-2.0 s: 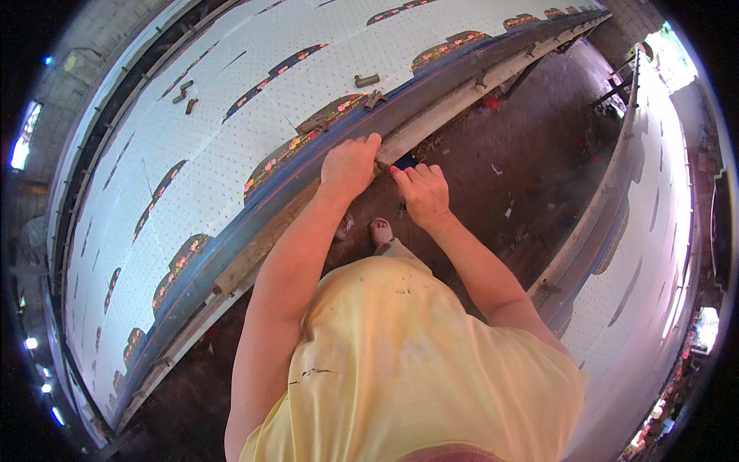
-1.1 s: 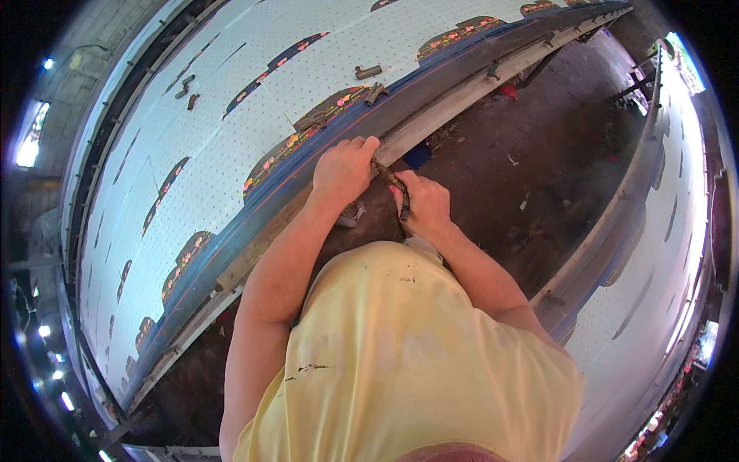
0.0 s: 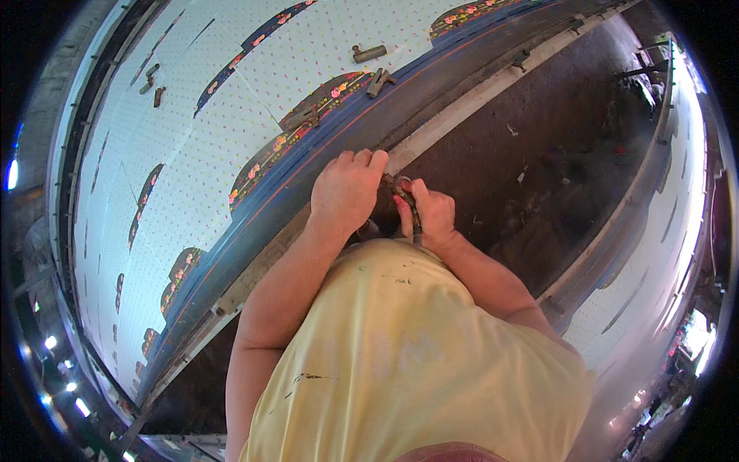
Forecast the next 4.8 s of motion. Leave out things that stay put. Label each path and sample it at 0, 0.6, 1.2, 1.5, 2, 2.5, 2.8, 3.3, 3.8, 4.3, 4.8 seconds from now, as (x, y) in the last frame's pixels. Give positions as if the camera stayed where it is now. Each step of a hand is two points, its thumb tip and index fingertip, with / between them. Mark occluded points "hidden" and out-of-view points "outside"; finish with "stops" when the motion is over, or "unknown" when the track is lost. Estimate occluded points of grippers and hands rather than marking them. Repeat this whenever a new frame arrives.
Y-shaped metal socket wrench: (409, 201) (402, 195) (474, 168) (411, 193) (470, 137) (471, 96) (398, 28) (376, 20) (371, 23) (385, 3) (559, 83)
long wooden block: (281, 247) (281, 250) (279, 246) (279, 247) (321, 204) (278, 196) (148, 293) (140, 276) (310, 120) (390, 109) (427, 24)
left hand: (369, 175)/(372, 166) (369, 178)/(373, 167) (358, 190)/(333, 174) (359, 191)/(334, 175) (353, 204)/(334, 180) (318, 212)/(283, 169) (158, 281)/(114, 251) (167, 273)/(150, 265) (315, 156)/(283, 117) (409, 124)/(386, 88) (448, 34)/(437, 8)
right hand: (399, 200)/(404, 191) (404, 184)/(398, 200) (457, 166)/(455, 162) (397, 188)/(396, 187) (455, 142)/(449, 144) (454, 99)/(450, 93) (401, 37)/(383, 22) (395, 90)/(372, 83) (388, 38)/(366, 30) (393, 13)/(386, 8) (541, 89)/(535, 87)

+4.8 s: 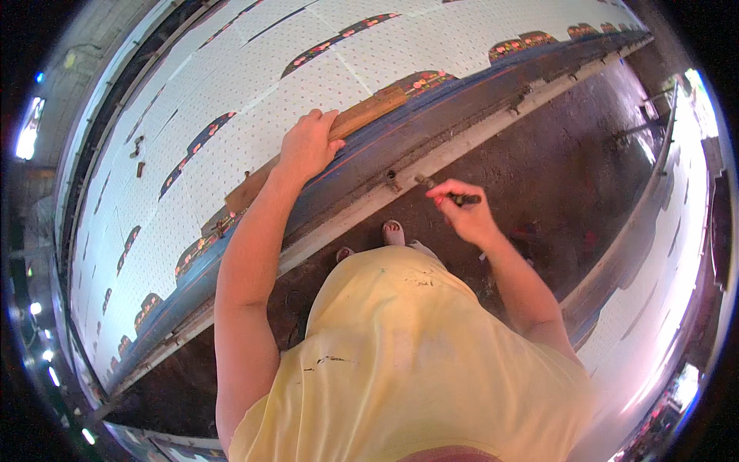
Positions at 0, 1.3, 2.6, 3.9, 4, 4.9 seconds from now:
Y-shaped metal socket wrench: (450, 196) (419, 213) (433, 204) (426, 211) (426, 210) (430, 215)
left hand: (341, 144)/(333, 114) (394, 188)/(394, 171) stops
right hand: (436, 200)/(428, 199) (409, 212)/(397, 211) (420, 209)/(411, 198) (417, 210)/(407, 202) (416, 213)/(407, 208) (414, 223)/(409, 211)

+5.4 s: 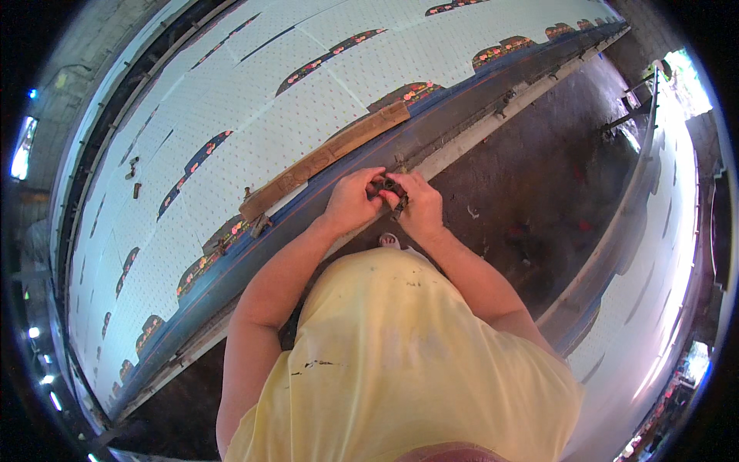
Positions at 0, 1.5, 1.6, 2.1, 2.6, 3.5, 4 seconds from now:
Y-shaped metal socket wrench: (397, 193) (495, 158) (486, 152) (447, 164) (442, 172) (433, 174) (431, 176)
long wooden block: (322, 158) (349, 223) (346, 228) (339, 228) (337, 225) (333, 226) (322, 229)
small metal tube clamp with bolt: (376, 184) (463, 155) (456, 153) (423, 162) (415, 164) stops
left hand: (384, 196)/(383, 168) (392, 213)/(371, 191) (387, 220)/(365, 199) (360, 232)/(343, 214) (353, 233)/(337, 212) (350, 235)/(336, 211) (396, 193)/(391, 154)
right hand: (386, 194)/(391, 176) (474, 149)/(479, 138) (465, 145)/(468, 135) (435, 163)/(427, 148) (430, 168)/(420, 156) (419, 174)/(411, 158) (423, 172)/(411, 150)

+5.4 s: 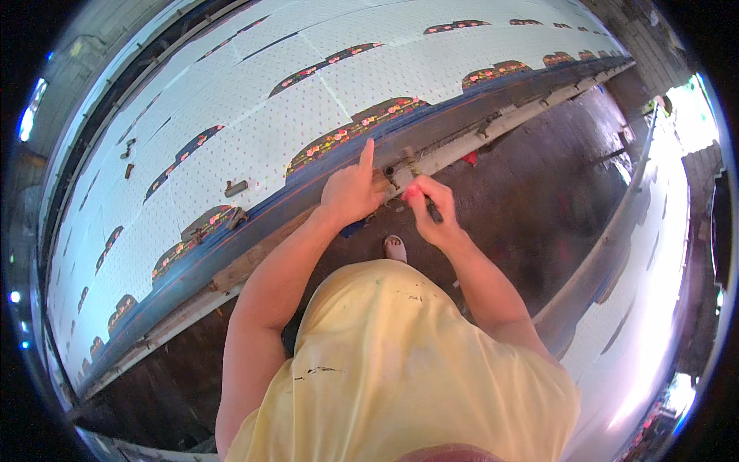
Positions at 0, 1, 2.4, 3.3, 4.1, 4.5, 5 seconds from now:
Y-shaped metal socket wrench: (423, 192) (421, 201) (408, 207) (425, 218) (416, 211) (408, 216) (415, 219)
left hand: (380, 195)/(363, 139) (374, 201)/(375, 146) (378, 195)/(391, 171) stops
right hand: (407, 193)/(408, 199) (405, 200)/(405, 204) (414, 216)/(411, 198) (416, 212)/(407, 211) (405, 211)/(411, 204) (408, 206)/(400, 224) (443, 205)/(432, 198)

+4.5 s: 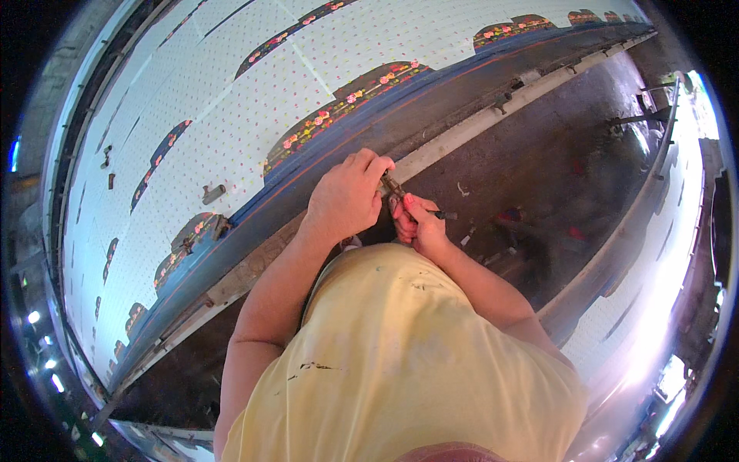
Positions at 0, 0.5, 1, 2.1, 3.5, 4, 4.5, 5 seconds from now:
Y-shaped metal socket wrench: (408, 204) (416, 206) (408, 196) (413, 198) (499, 174) (514, 146) stops
long wooden block: (277, 244) (275, 247) (275, 242) (274, 243) (302, 211) (261, 221) (265, 256) (219, 307)
left hand: (374, 192)/(386, 166) (374, 189)/(388, 164) (375, 190)/(386, 162) (372, 189)/(385, 160) (361, 205)/(337, 188) (337, 233)/(298, 193) (333, 244)/(290, 211) (223, 401)/(125, 332)
right hand: (408, 193)/(399, 214) (448, 193)/(436, 180) (405, 210)/(406, 181) (410, 191)/(398, 188) (486, 170)/(481, 164) (507, 144)/(502, 138) (514, 139)/(511, 132) (513, 133)/(511, 126)

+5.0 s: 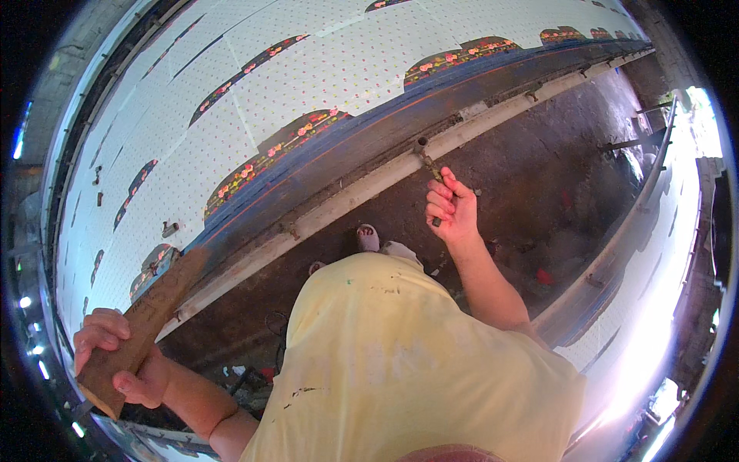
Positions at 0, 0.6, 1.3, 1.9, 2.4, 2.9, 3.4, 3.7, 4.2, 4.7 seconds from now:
Y-shaped metal socket wrench: (445, 188) (436, 186) (437, 147) (453, 157) (453, 195) (449, 185) (454, 200) (449, 188) stops
long wooden block: (144, 327) (145, 290) (136, 264) (134, 240) (316, 130) (320, 143) stops
left hand: (122, 378)/(84, 332) (102, 313)/(78, 277) (124, 269)/(109, 242) (150, 252)/(134, 214) (344, 133)/(330, 103) (407, 166)/(411, 143) (414, 162)/(419, 145) (415, 159)/(422, 141) (414, 157)/(420, 138) (409, 160)/(416, 140)
right hand: (449, 177)/(446, 169) (436, 192)/(430, 185) (417, 142)/(426, 131) (433, 152)/(440, 138) (438, 192)/(426, 189) (442, 186)/(431, 176) (441, 197)/(432, 184) (438, 188)/(431, 180) (444, 187)/(442, 181) (443, 185)/(441, 180)

